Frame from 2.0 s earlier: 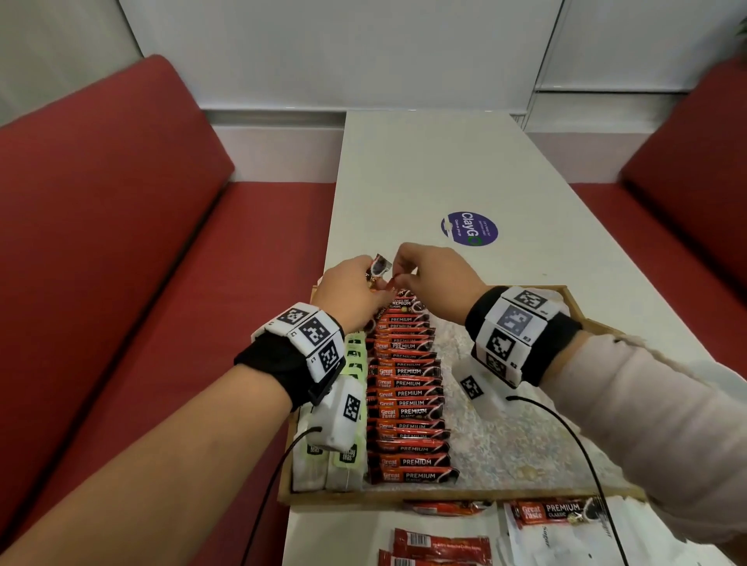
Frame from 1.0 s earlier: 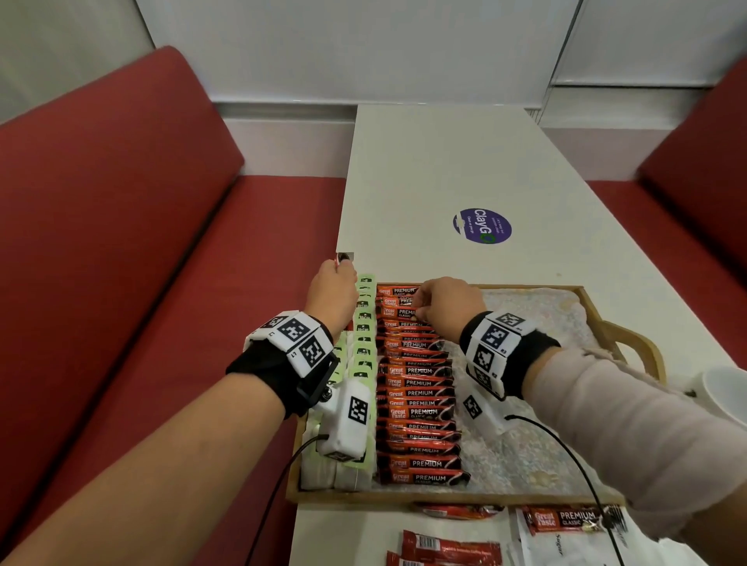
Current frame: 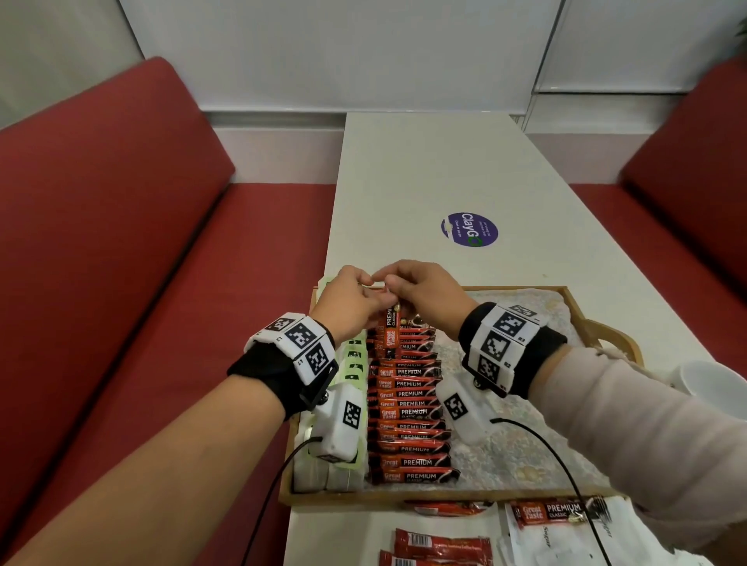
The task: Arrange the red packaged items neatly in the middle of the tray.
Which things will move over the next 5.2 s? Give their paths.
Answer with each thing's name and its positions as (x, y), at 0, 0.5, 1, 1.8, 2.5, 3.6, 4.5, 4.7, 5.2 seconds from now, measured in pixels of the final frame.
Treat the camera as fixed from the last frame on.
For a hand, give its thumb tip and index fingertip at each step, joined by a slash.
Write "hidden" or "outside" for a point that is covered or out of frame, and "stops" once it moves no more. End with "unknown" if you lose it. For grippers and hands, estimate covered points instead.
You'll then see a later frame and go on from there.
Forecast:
red coffee sachet: (391, 324) (402, 310) (402, 324) (402, 343) (402, 343) hidden hidden hidden hidden
red coffee sachet: (448, 508) (448, 508) (448, 508) (448, 508) (448, 508) (408, 444) (400, 386) (410, 371) (403, 342)
red coffee sachet: (441, 545) (441, 545) (441, 545) (441, 545) (415, 553) (399, 463) (388, 419) (386, 410) (354, 339)
red coffee sachet: (424, 561) (424, 561) (424, 561) (424, 561) (411, 561) (391, 468) (378, 425) (372, 393) (348, 319)
left hand: (394, 295)/(375, 282) (376, 310)/(384, 305) (380, 323)/(385, 308) (402, 448)/(403, 432) (398, 556)/(398, 529) (350, 452)/(394, 457) (393, 380)/(417, 384) (380, 355)/(410, 364) (381, 320)/(377, 341)
right hand: (390, 277)/(375, 277) (421, 301)/(418, 297) (422, 322)/(424, 320) (418, 477)/(427, 461) outside/(442, 511) (398, 500)/(406, 512) (364, 428)/(346, 404) (376, 394)/(356, 381) (410, 379)/(424, 341)

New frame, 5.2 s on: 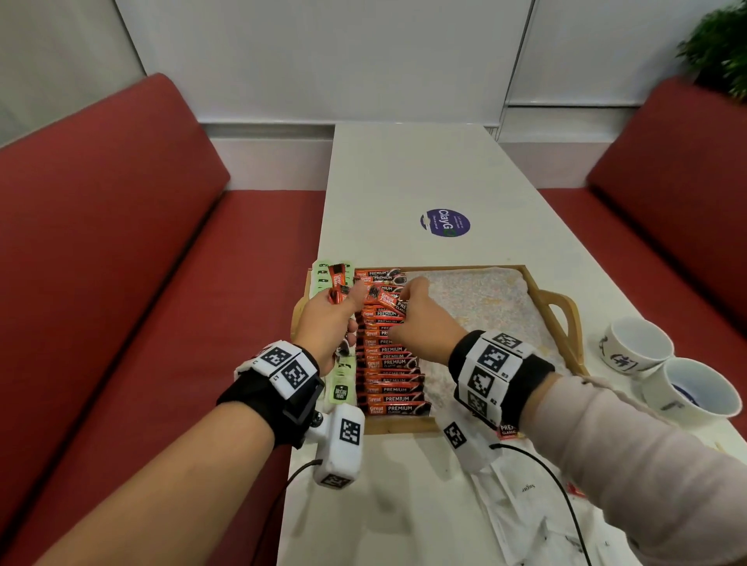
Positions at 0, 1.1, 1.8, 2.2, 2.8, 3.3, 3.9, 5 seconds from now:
red coffee sachet: (343, 298) (333, 280) (342, 305) (349, 304) (372, 275) (382, 308) (383, 314) (385, 305)
red coffee sachet: (338, 282) (329, 267) (324, 272) (329, 275) (321, 274) (316, 279) (319, 280) (324, 309)
left hand: (364, 279)/(362, 298) (356, 278)/(345, 280) (337, 272)/(343, 278) (348, 274)/(357, 280) (339, 267)/(344, 270) (332, 269)/(333, 272) (327, 272)/(336, 274) (311, 268)/(330, 273)
right hand: (389, 329)/(400, 299) (385, 301)/(387, 298) (360, 289)/(372, 298) (358, 320)/(358, 316) (387, 296)/(383, 292) (411, 309)/(403, 306) (395, 308)/(397, 299) (410, 310)/(407, 307)

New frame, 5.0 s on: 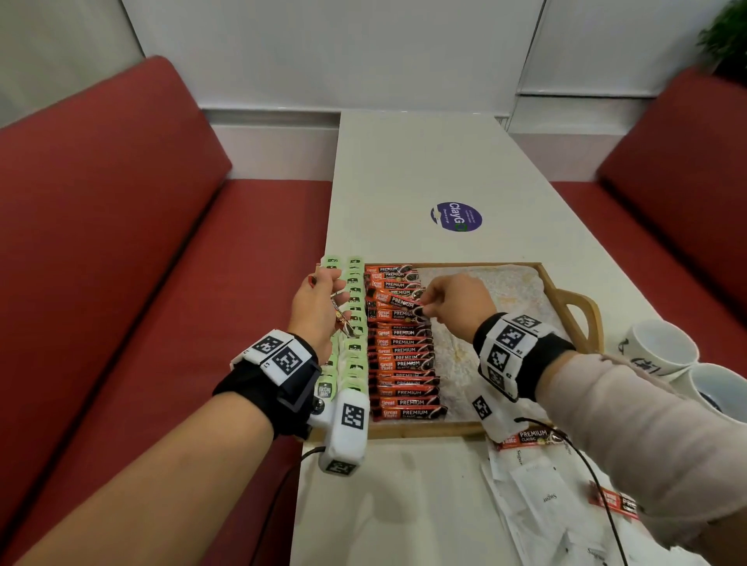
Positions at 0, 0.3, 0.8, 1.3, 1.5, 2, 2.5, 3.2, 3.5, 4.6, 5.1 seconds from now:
red coffee sachet: (337, 309) (336, 309) (340, 308) (361, 310) (373, 298) (401, 330) (402, 330) (412, 345) hidden hidden hidden
red coffee sachet: (621, 504) (621, 504) (621, 504) (621, 504) (621, 504) (621, 504) (621, 504) (621, 504) (621, 504) (601, 488) (615, 462)
left hand: (323, 266)/(343, 271) (321, 266)/(343, 273) (326, 269)/(348, 275) (334, 259)/(367, 257) (364, 267)/(377, 268) (374, 324)/(376, 322) (371, 334)/(377, 326) (420, 350)/(410, 336) (476, 401)/(476, 393) (535, 444)/(535, 422) (526, 435)/(531, 415)
right hand: (425, 310)/(422, 307) (427, 318)/(425, 320) (425, 319)/(427, 312) (367, 318)/(368, 314) (394, 312)/(390, 307) (423, 325)/(425, 325) (424, 336)/(427, 333) (480, 337)/(490, 336) (561, 411)/(565, 407) (615, 496)/(612, 477) (616, 476)/(630, 465)

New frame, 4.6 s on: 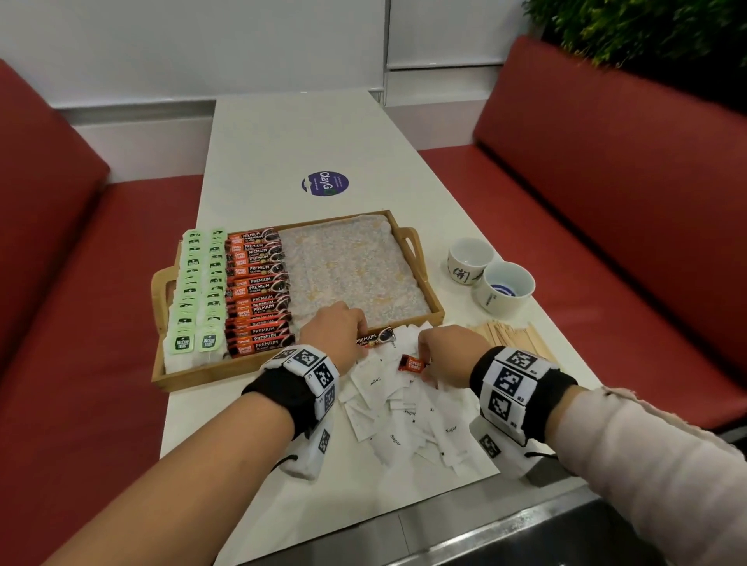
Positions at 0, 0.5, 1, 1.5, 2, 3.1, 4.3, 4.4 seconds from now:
red coffee sachet: (370, 340) (368, 340) (371, 331) (330, 314) (258, 303) (266, 300) (260, 303) (260, 303)
red coffee sachet: (416, 365) (418, 342) (414, 327) (377, 292) (315, 315) (284, 293) (238, 281) (237, 281)
left hand: (366, 346)/(367, 330) (360, 341)/(366, 326) (360, 327)/(368, 321) (325, 328)/(320, 312) (246, 302)/(245, 300) (254, 280)/(251, 276) (221, 275)/(226, 275) (223, 275)/(228, 278)
right hand: (423, 368)/(425, 356) (420, 352)/(428, 341) (410, 334)/(416, 332) (377, 297)/(384, 303) (333, 320)/(328, 317) (292, 302)/(292, 294) (253, 300)/(258, 292) (258, 294)/(262, 289)

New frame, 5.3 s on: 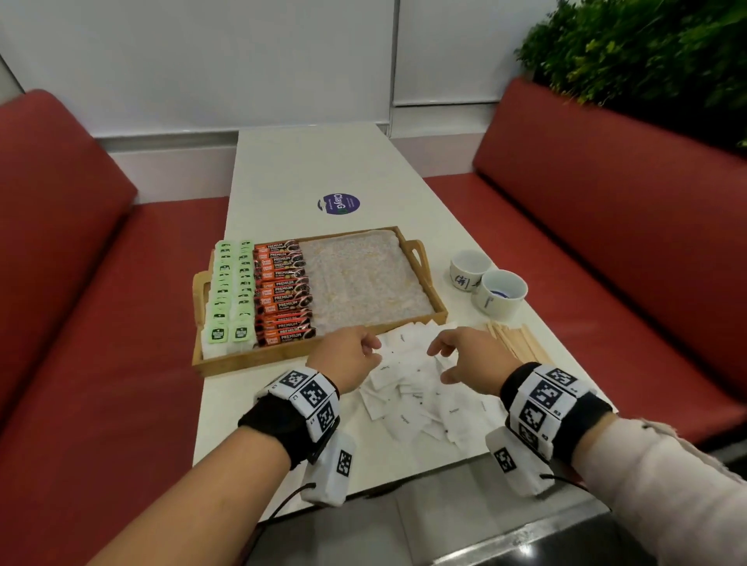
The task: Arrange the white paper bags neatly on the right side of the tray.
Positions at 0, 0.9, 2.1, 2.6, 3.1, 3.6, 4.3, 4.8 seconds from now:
bunch of white sugar packets: (414, 408) (450, 400) (429, 382) (394, 384) (330, 397) (319, 399) (343, 345) (306, 297)
white sugar packet: hidden hidden hidden hidden (393, 417) (394, 415) (376, 335) (336, 287)
left hand: (379, 351)/(379, 344) (453, 419)/(416, 383) (423, 387)/(398, 370) (393, 375)/(408, 365) (334, 393)/(335, 380) (326, 395)/(328, 378) (353, 341)/(349, 325) (324, 298)/(310, 280)
right hand: (441, 377)/(428, 352) (456, 419)/(478, 384) (431, 384)/(436, 386) (394, 380)/(398, 368) (387, 433)/(408, 392) (384, 432)/(402, 407) (366, 334)/(385, 328) (342, 293)/(347, 287)

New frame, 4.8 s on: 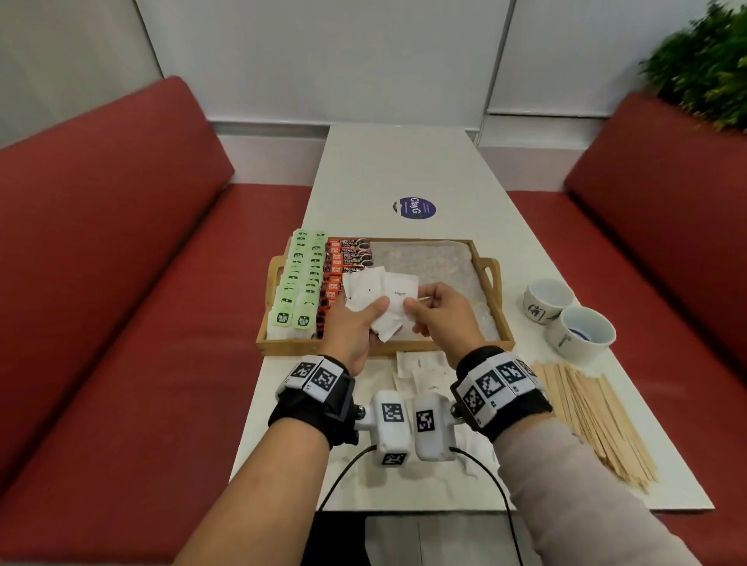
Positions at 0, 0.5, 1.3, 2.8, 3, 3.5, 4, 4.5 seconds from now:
bunch of white sugar packets: (370, 298) (340, 234) stops
white sugar packet: (402, 293) (394, 229) (379, 242) (377, 232) stops
white sugar packet: hidden (354, 246) (353, 246) (384, 241) (381, 243) (380, 247) (378, 239) (376, 228)
white sugar packet: hidden hidden hidden (347, 236) (346, 236) (350, 238) (353, 239) (388, 220)
left hand: (388, 302)/(377, 281) (347, 231)/(340, 223) (347, 233)/(342, 225) (337, 231)/(338, 227) stops
right hand: (407, 300)/(413, 296) (400, 239)/(401, 238) (386, 250)/(396, 255) (394, 248)/(395, 246) (388, 251)/(387, 250) (384, 251)/(392, 257) (359, 229)/(367, 242) (399, 224)/(403, 221)

